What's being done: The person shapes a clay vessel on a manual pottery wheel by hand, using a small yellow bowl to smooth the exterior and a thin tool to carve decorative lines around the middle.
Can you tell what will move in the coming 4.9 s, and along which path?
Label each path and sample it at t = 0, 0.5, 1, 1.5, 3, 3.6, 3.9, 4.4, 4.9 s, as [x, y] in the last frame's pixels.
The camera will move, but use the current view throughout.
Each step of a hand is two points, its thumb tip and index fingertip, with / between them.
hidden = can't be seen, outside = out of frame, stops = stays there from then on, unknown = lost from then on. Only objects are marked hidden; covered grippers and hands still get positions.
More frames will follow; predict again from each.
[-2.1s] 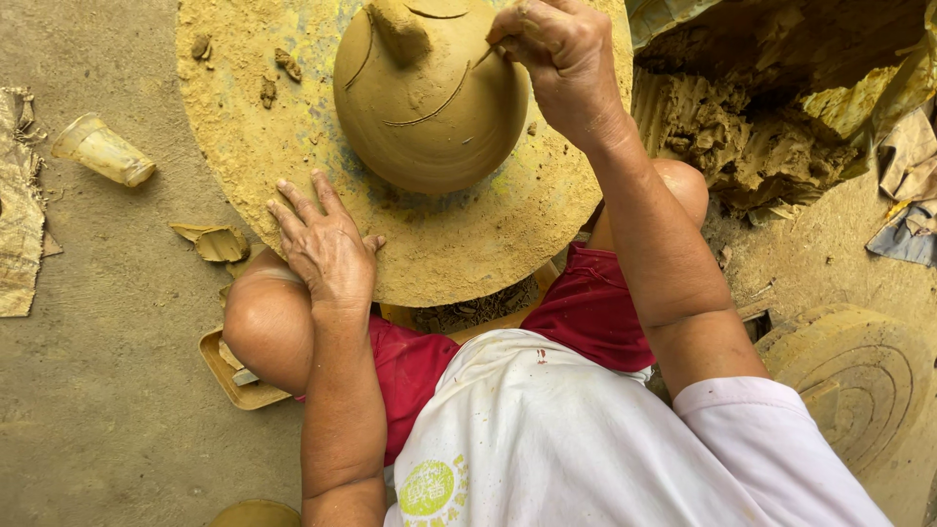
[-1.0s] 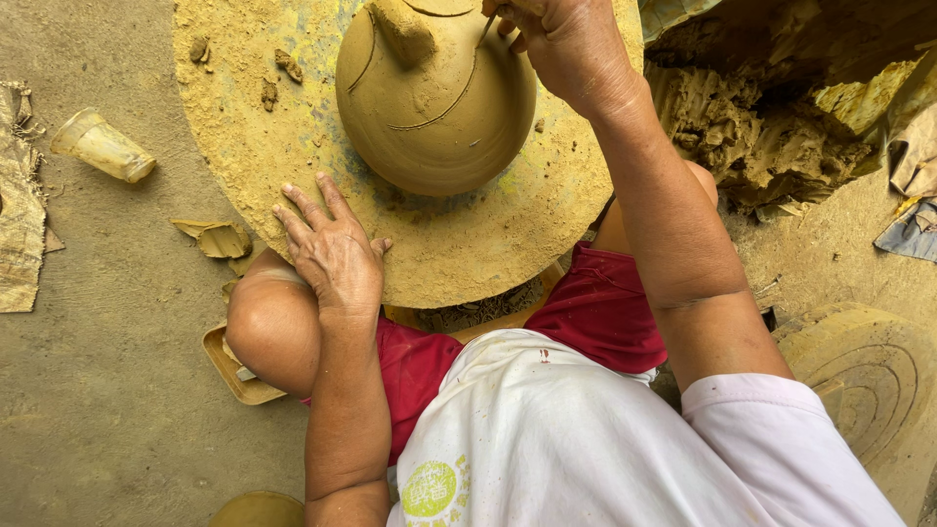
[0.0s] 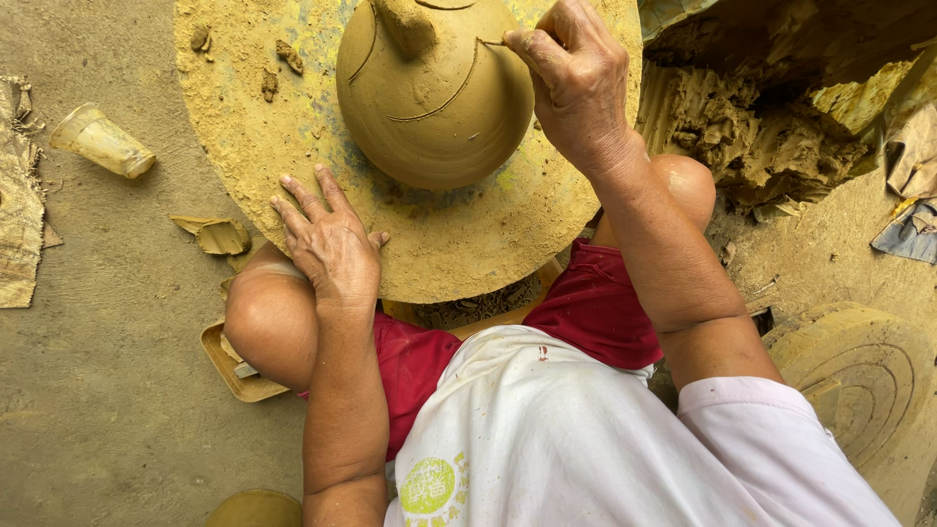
thin carving stick: [493, 42] [515, 65] [532, 97] [538, 112] [544, 105] [545, 97] [542, 93] [538, 88] [535, 85]
left hand: [387, 239]/[316, 165] [388, 237]/[315, 164] [384, 234]/[322, 169] [389, 234]/[344, 196] [442, 253]/[415, 258] [434, 248]/[405, 252] [378, 219]/[323, 200] [384, 219]/[352, 229] [381, 220]/[337, 189]
right hand: [518, 44]/[514, 39] [531, 73]/[533, 70] [542, 109]/[541, 100] [548, 131]/[548, 121] [554, 120]/[550, 111] [555, 116]/[549, 108] [554, 111]/[549, 105] [548, 106]/[541, 102] [546, 102]/[538, 98]

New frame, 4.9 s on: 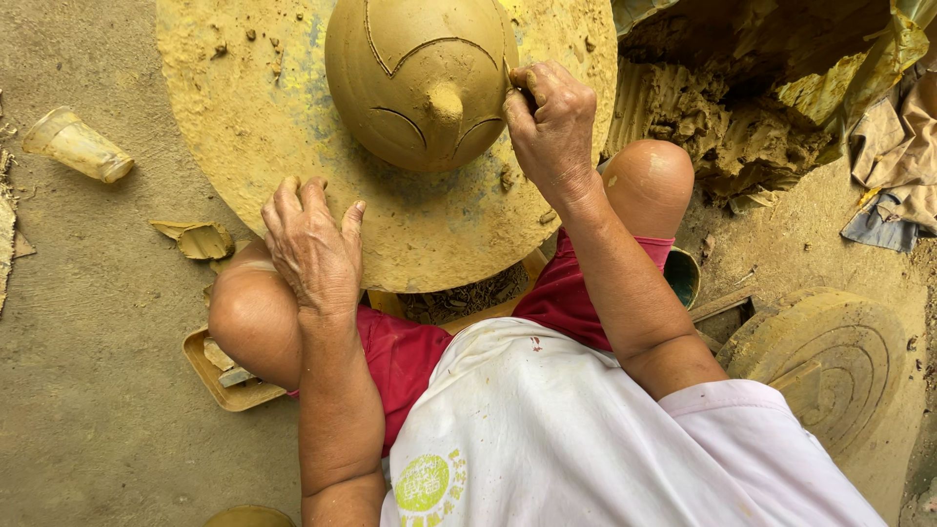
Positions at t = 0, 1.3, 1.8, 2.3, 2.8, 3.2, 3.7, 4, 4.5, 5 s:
thin carving stick: [508, 70] [594, 153] [592, 176] [585, 177] [574, 184] [581, 185] [568, 199] [555, 203] [524, 214] [524, 215]
round pottery wheel: [388, 88] [408, 76] [413, 80] [409, 78] [410, 73] [409, 70] [410, 100] [406, 119] stops
round clay vessel: [420, 73] [426, 61] [426, 69] [423, 70] [422, 62] [420, 58] [420, 88] [426, 101] stops
left hand: [362, 211]/[317, 181] [371, 237]/[295, 141] [305, 173]/[194, 180] [250, 172]/[182, 186] [252, 163]/[182, 176] [241, 164]/[187, 170] [227, 170]/[174, 174] [199, 192]/[199, 174] [298, 177]/[310, 201] [318, 176]/[322, 182]
right hand: [520, 86]/[512, 83] [608, 163]/[607, 156] [607, 184]/[610, 178] [601, 183]/[600, 179] [592, 193]/[592, 187] [600, 193]/[598, 186] [585, 202]/[586, 196] [568, 204]/[572, 197] [535, 212]/[539, 206] [538, 213]/[540, 206]

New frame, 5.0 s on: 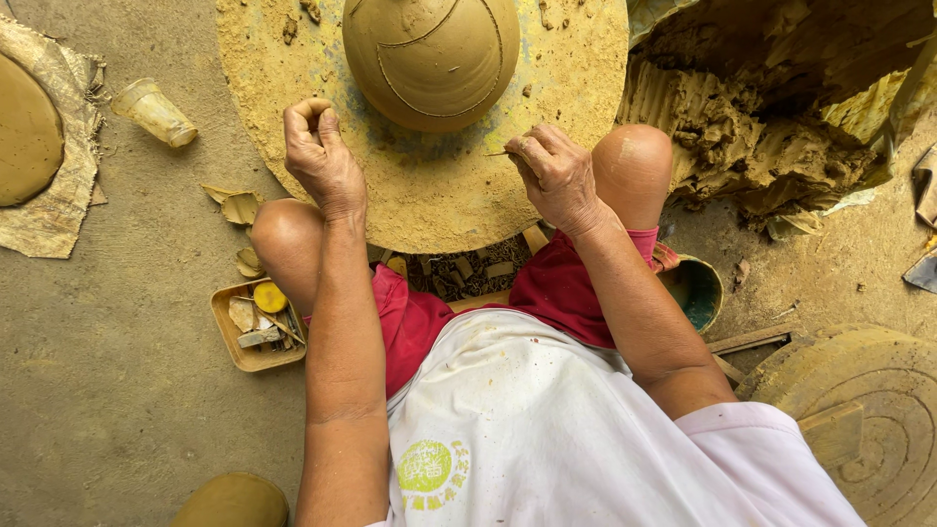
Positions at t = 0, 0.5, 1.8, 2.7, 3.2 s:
thin carving stick: [498, 154] [494, 154] [384, 85] stops
left hand: [324, 99]/[327, 107] [364, 132]/[318, 103] [370, 186]/[302, 119] [373, 190]/[314, 127] [375, 192]/[317, 126]
right hand: [511, 155]/[511, 145] [508, 157]/[508, 148] [410, 101]/[394, 85] stops

